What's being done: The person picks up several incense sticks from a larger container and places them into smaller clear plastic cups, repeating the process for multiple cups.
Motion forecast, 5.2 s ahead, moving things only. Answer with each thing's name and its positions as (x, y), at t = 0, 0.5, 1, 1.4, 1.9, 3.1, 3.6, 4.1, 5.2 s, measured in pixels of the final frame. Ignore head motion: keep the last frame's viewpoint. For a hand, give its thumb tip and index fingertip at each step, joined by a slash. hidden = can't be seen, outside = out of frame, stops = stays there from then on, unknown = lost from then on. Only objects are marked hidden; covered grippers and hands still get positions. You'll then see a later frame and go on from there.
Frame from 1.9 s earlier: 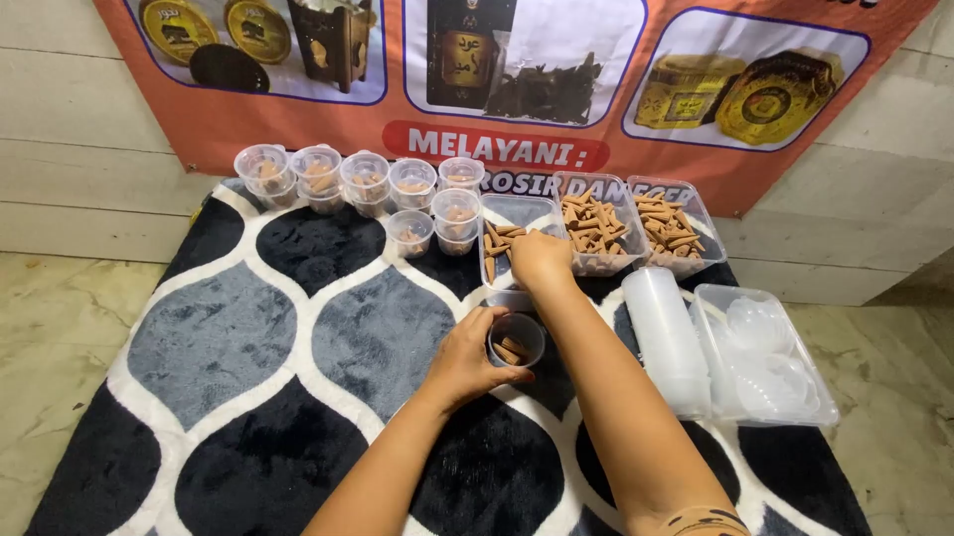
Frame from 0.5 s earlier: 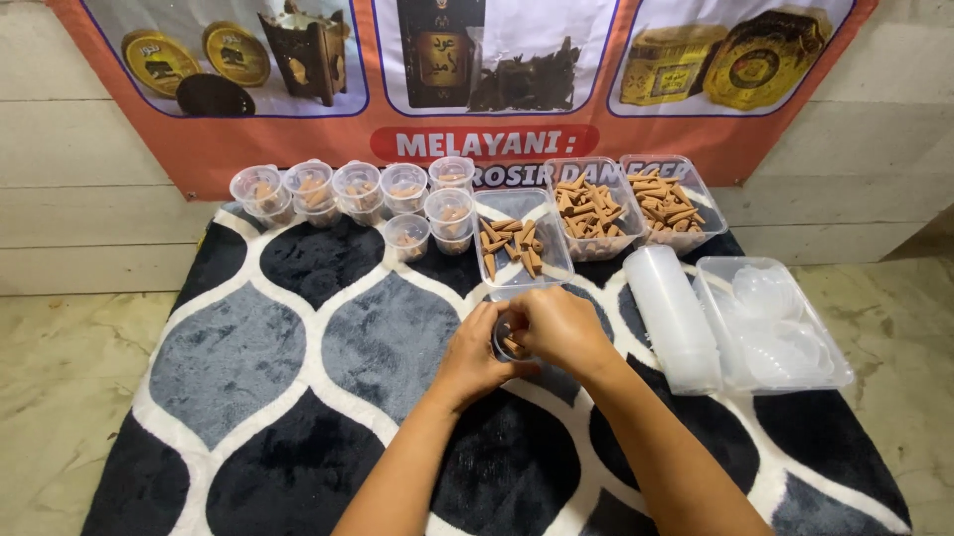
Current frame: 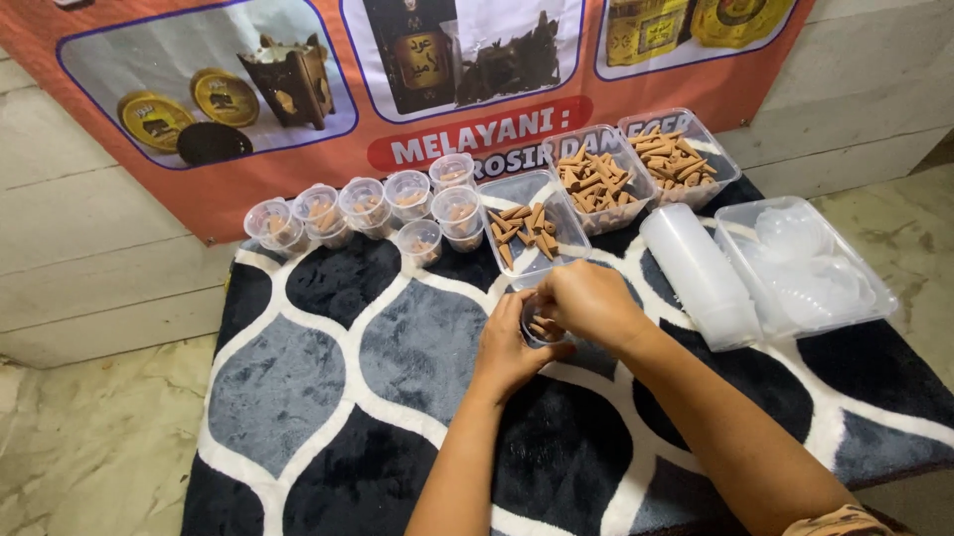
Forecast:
small clear plastic cup: (540, 323) (557, 319) (550, 314) (549, 317) (548, 325) (554, 325) (553, 325) (562, 328) (572, 338)
round clear plastic lid: hidden hidden hidden hidden hidden hidden (774, 218) (661, 276) (584, 328)
pinch of brown incense cones: hidden hidden hidden (513, 213) (552, 330) hidden hidden hidden hidden
left hand: (574, 347)/(536, 298) (579, 348)/(544, 295) (572, 343)/(539, 289) (573, 346)/(539, 291) (575, 356)/(548, 299) (580, 358)/(546, 301) (579, 360)/(545, 301) (586, 364)/(559, 301) (599, 375)/(569, 304)
right hand: (549, 313)/(549, 314) (507, 256)/(501, 246) (511, 269)/(505, 254) (524, 231)/(515, 214) (556, 318)/(563, 317) (769, 249)/(778, 235) (775, 237)/(776, 231) (679, 310)/(668, 294) (624, 356)/(608, 347)

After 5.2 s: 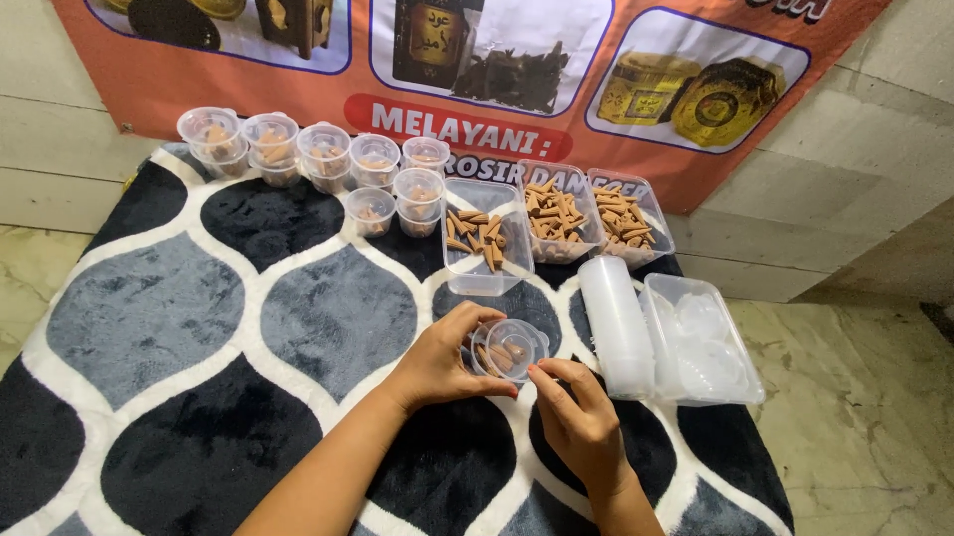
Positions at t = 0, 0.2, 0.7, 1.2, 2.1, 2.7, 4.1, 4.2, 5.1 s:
small clear plastic cup: (498, 353) (501, 355) (504, 357) (504, 358) (504, 358) (490, 339) (453, 312) (454, 310) (444, 297)
round clear plastic lid: (514, 345) (513, 346) (509, 351) (509, 353) (511, 354) (498, 333) (454, 302) (456, 300) (444, 289)
left hand: (512, 397)/(504, 319) (514, 398)/(505, 323) (515, 395)/(507, 324) (516, 394)/(510, 326) (513, 390)/(509, 327) (486, 356)/(486, 318) (472, 344)/(455, 287) (474, 342)/(455, 286) (454, 309)/(425, 291)
right hand: (543, 383)/(531, 370) (537, 385)/(526, 373) (530, 391)/(516, 376) (528, 391)/(513, 374) (517, 390)/(505, 374) (480, 364)/(475, 344) (474, 335)/(462, 335) (477, 326)/(466, 333) (433, 318)/(431, 309)

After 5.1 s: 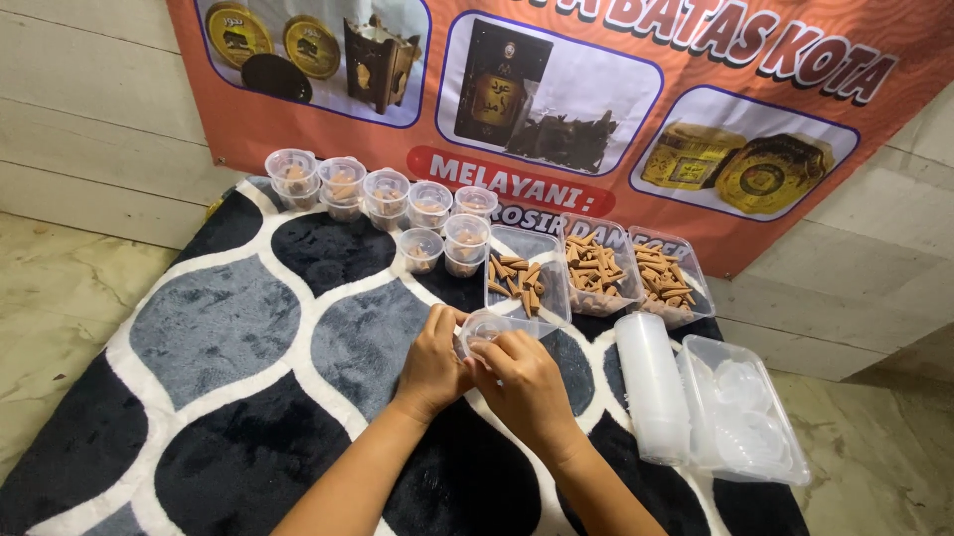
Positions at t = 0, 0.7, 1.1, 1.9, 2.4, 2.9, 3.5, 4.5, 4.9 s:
small clear plastic cup: (483, 338) (474, 334) (475, 336) (477, 341) (484, 351) (487, 351) (485, 351) (490, 364) (491, 365)
round clear plastic lid: (486, 331) (477, 327) (478, 329) (482, 335) (489, 347) (491, 347) (491, 347) (495, 360) (494, 361)
left hand: (493, 351)/(466, 330) (480, 349)/(457, 321) (483, 353)/(458, 323) (505, 366)/(470, 322) (511, 389)/(488, 333) (499, 390)/(493, 330) (496, 392)/(496, 327) (493, 396)/(498, 339) (489, 399)/(501, 338)
right hand: (473, 358)/(472, 348) (479, 356)/(475, 357) (466, 365)/(491, 374) (496, 358)/(489, 366) (502, 369)/(507, 377) (509, 371)/(513, 374) (489, 380)/(515, 371) (507, 399)/(478, 337) (507, 395)/(480, 338)

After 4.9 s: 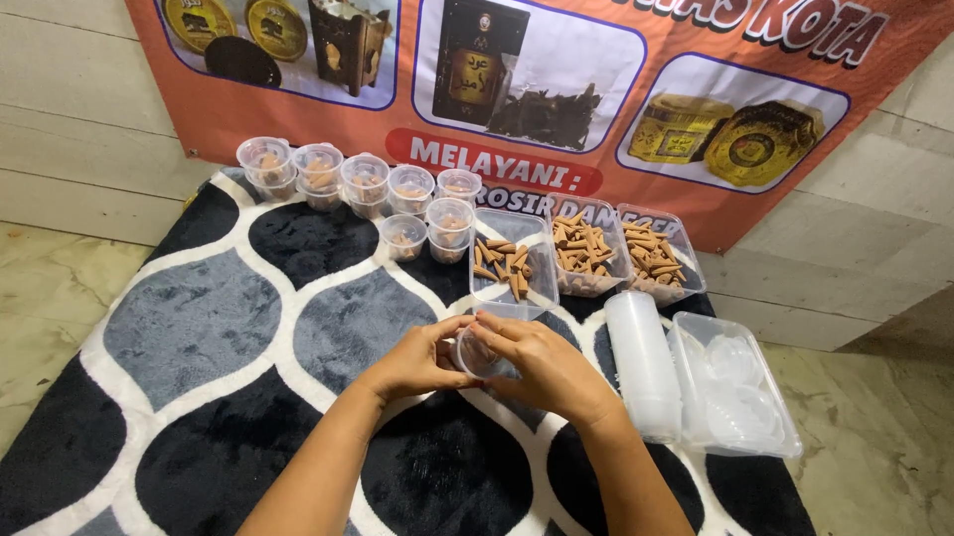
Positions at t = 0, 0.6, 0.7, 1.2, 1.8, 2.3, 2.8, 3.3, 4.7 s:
small clear plastic cup: (479, 351) (473, 344) (472, 339) (475, 338) (460, 342) (458, 341) (459, 335) (432, 308) (400, 222)
round clear plastic lid: (481, 347) (476, 335) (472, 331) (475, 330) (460, 334) (458, 333) (459, 329) (434, 300) (400, 214)
left hand: (478, 386)/(489, 323) (457, 319)/(473, 317) (449, 315)/(466, 314) (453, 316)/(468, 311) (469, 315)/(459, 323) (453, 303)/(449, 319) (471, 316)/(457, 312) (441, 342)/(428, 289) (466, 308)/(402, 283)
right hand: (495, 381)/(465, 325) (478, 370)/(469, 314) (477, 365)/(478, 308) (490, 327)/(490, 317) (475, 333)/(478, 325) (467, 335)/(468, 320) (476, 322)/(476, 327) (473, 314)/(467, 331) (467, 357)/(468, 350)

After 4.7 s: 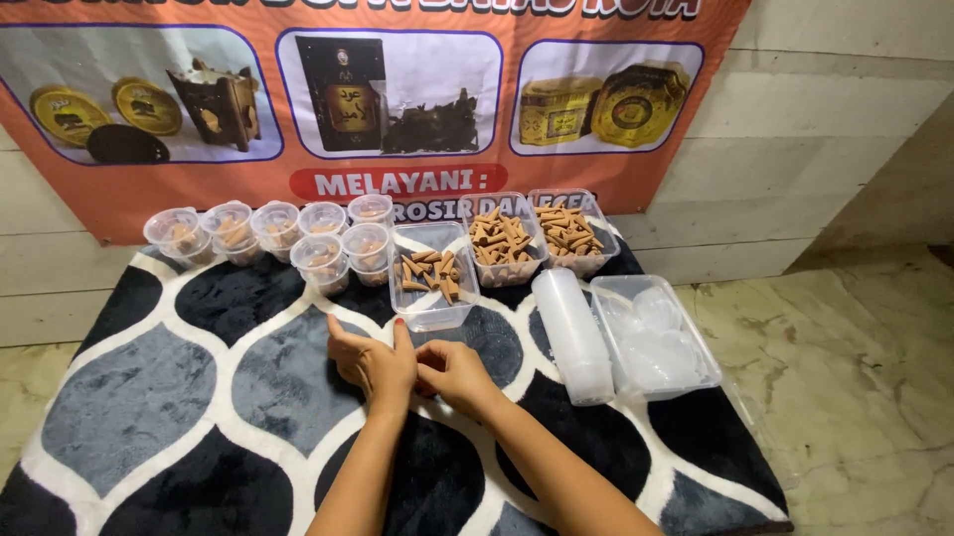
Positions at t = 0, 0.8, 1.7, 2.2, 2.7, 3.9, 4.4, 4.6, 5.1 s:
small clear plastic cup: hidden (594, 385) (479, 362) (418, 334) (452, 396) (439, 370) (434, 374) (433, 378) (442, 377)
rectangular clear tub of incense cones: (432, 274) (432, 274) (432, 274) (420, 267) (418, 308) (415, 289) stops
pinch of brown incense cones: hidden hidden hidden hidden hidden (423, 331) (436, 377) (440, 384) hidden
left hand: (399, 325)/(329, 317) (419, 325)/(370, 302) (432, 343)/(462, 348) (449, 358)/(404, 340) (468, 430)/(443, 394) (457, 398)/(435, 358) (455, 410)/(435, 359) (455, 412)/(435, 359) (455, 411)/(439, 352)
right hand: (408, 371)/(410, 364) (567, 397)/(595, 364) (472, 394)/(496, 368) (458, 324)/(434, 300) (452, 336)/(447, 340) (436, 340)/(434, 341) (449, 380)/(455, 375) (451, 383)/(456, 378) (415, 311)/(401, 309)

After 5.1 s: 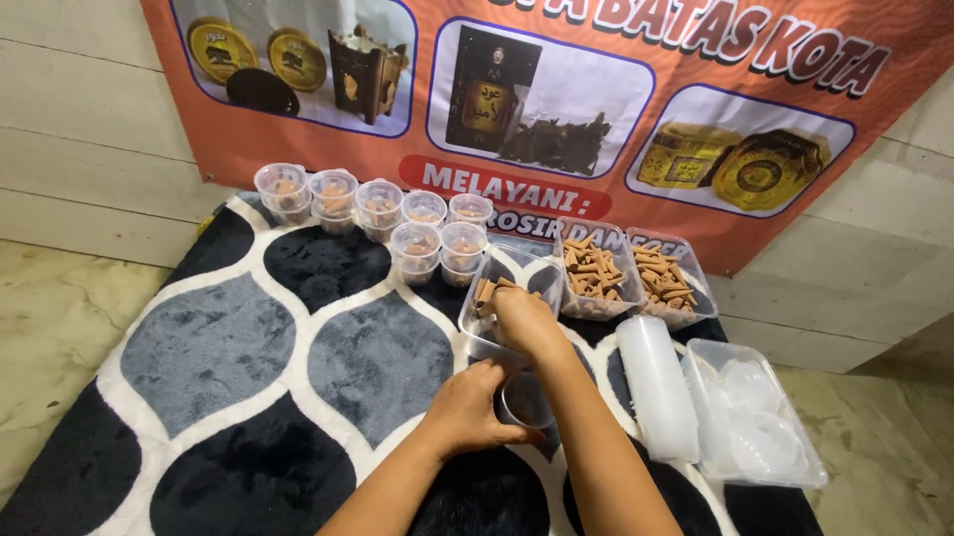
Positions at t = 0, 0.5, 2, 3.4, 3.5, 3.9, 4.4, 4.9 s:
small clear plastic cup: (525, 400) (521, 400) (503, 398) (524, 395) (524, 394) (518, 393) (518, 397) (525, 396)
pinch of brown incense cones: hidden hidden hidden (507, 290) (513, 294) (520, 393) hidden hidden
left hand: (536, 440)/(524, 373) (537, 438)/(509, 390) (533, 434)/(512, 389) (531, 436)/(513, 377) (529, 437)/(515, 376) (528, 437)/(516, 377) (530, 436)/(516, 380) (535, 440)/(509, 390)
right hand: (497, 323)/(481, 316) (498, 317)/(492, 321) (519, 392)/(524, 400) (513, 307)/(515, 305) (521, 325)/(525, 321) (542, 407)/(541, 407) (526, 398)/(531, 395) (499, 324)/(507, 319)

